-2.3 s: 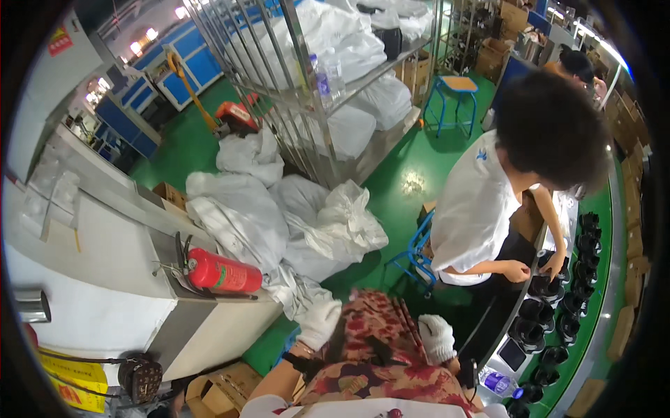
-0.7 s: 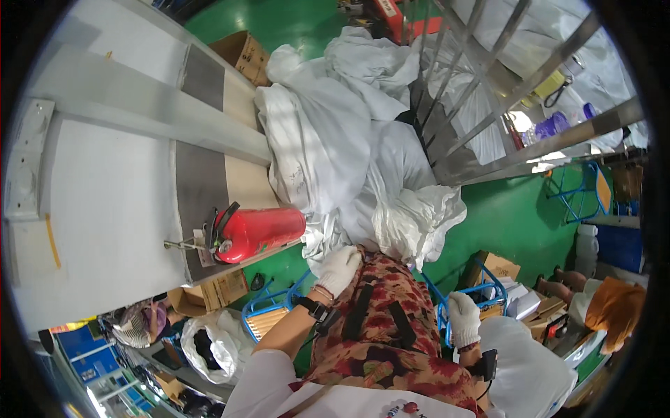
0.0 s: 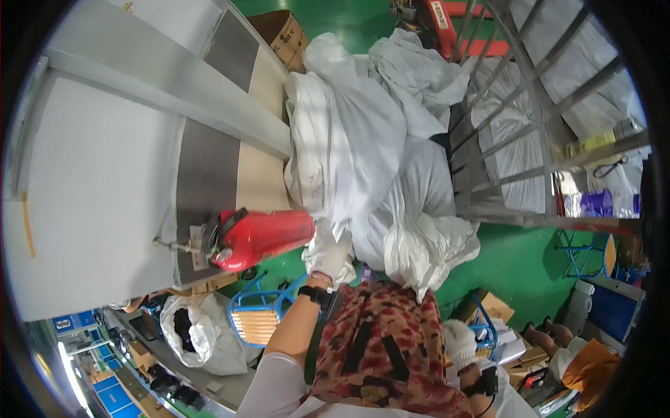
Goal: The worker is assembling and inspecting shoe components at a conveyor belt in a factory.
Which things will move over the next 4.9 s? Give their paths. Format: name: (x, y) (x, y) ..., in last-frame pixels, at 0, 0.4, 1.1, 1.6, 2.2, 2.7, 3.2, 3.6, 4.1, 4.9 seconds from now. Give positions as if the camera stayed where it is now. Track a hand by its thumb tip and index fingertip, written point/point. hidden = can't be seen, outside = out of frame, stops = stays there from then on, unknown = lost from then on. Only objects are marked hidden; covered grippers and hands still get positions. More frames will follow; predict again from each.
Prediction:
large white woven sack: (343, 136) (343, 129) (336, 130) (333, 138) (366, 151) (441, 184) (403, 229) (342, 263) (344, 278) (286, 383)
left hand: (350, 234)/(326, 219) (335, 150)/(299, 150) (345, 196)/(342, 198) (357, 207)/(353, 200) (380, 222)/(381, 211) (488, 287)/(491, 272) (420, 298)/(415, 290) (388, 330)/(377, 304) (368, 353)/(359, 324) outside
right hand: (446, 330)/(446, 325) (431, 356)/(432, 353) (384, 220)/(416, 186) (355, 158)/(357, 151) (433, 163)/(424, 153) (544, 260)/(558, 231) (456, 282)/(453, 267) (363, 360)/(379, 331) (404, 291)/(402, 262) (330, 376)/(319, 364)

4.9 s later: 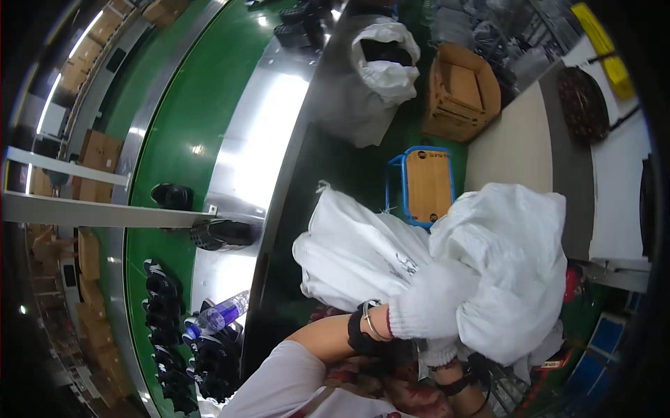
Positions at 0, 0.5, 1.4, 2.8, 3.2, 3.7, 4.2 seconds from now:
large white woven sack: (424, 261) (363, 210) (324, 244) (304, 250) (315, 262) (332, 250) (347, 256)
left hand: (471, 312)/(466, 295) (365, 233)/(362, 223) (300, 282)/(285, 277) (305, 264)/(300, 263) (331, 289)/(326, 295) (341, 313)/(341, 313) (378, 273)/(380, 278)
right hand: (429, 316)/(438, 300) (364, 277)/(368, 269) (392, 253)/(397, 247) (346, 181)/(347, 177) (330, 241)/(328, 241) (368, 247)/(368, 248) (396, 247)/(393, 255)

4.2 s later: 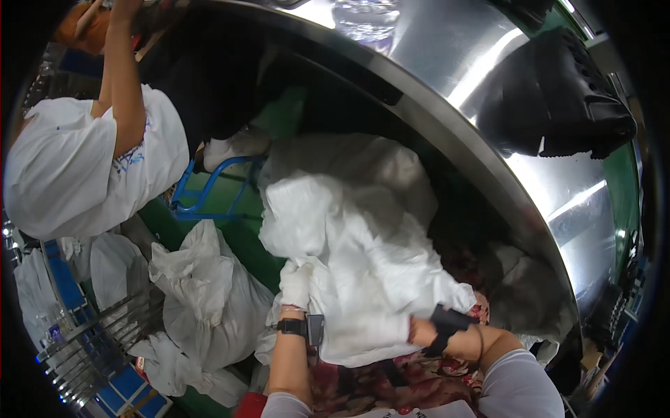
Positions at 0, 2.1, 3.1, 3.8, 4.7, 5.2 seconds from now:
large white woven sack: (351, 235) (387, 192) (346, 201) (375, 188) (362, 185) (354, 184)
left hand: (308, 267)/(300, 262) (342, 203)/(335, 174) (275, 219)/(268, 209) (357, 229)/(364, 238) (319, 224)/(323, 232) (292, 203)/(301, 199)
right hand: (343, 331)/(332, 318) (504, 231)/(512, 218) (361, 263)/(363, 261) (367, 270)/(368, 261) (418, 197)/(416, 188) (380, 236)/(380, 234)

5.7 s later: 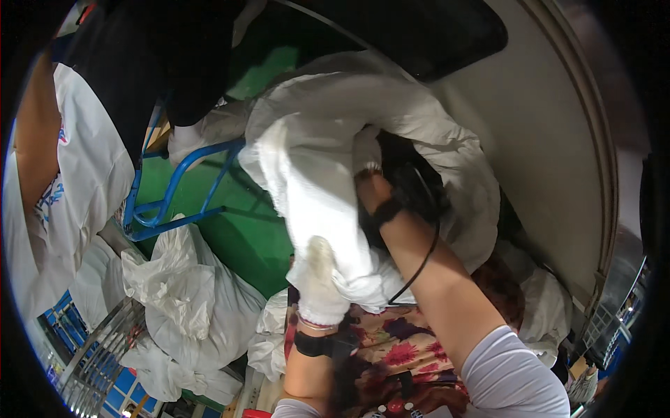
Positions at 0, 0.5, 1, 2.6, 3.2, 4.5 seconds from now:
large white woven sack: (361, 178) (320, 197) (310, 196) (447, 353) (337, 199) (356, 236)
stack of black perforated shoe inserts: hidden hidden hidden (633, 246) (635, 220) (635, 220)
left hand: (328, 235)/(356, 230) (278, 268)/(256, 254) (273, 259)/(234, 241) (485, 350)/(465, 314) (301, 253)/(270, 253) (339, 326)/(340, 318)
right hand: (364, 156)/(372, 136) (350, 147)/(363, 127) (357, 154)/(365, 140) (628, 259)/(624, 223) (348, 287)/(346, 252) (383, 387)/(386, 372)

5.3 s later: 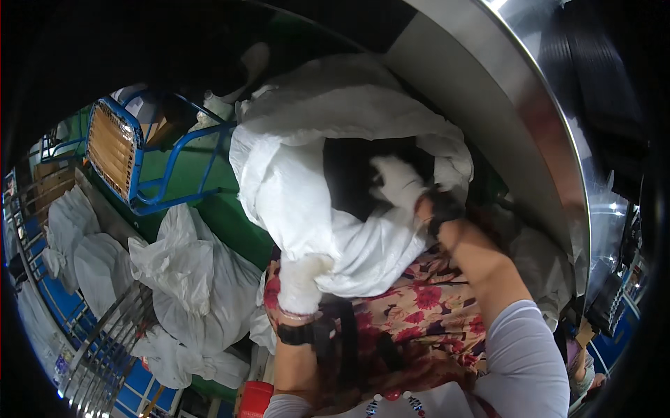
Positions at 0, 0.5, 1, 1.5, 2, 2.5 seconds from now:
large white woven sack: (345, 178) (351, 142) (386, 185) stops
stack of black perforated shoe inserts: hidden (458, 274) (569, 330) (582, 321) (602, 298) (607, 268)
left hand: (324, 257)/(319, 235) (339, 160)/(334, 148) (367, 179)/(367, 163) (591, 331)/(590, 299) (606, 295)/(603, 279) (565, 307)/(563, 280)
right hand: (376, 186)/(375, 157) (508, 262)/(480, 230) (591, 334)/(587, 287) (589, 325)/(600, 283) (588, 319)/(604, 297) (598, 271)/(608, 273)

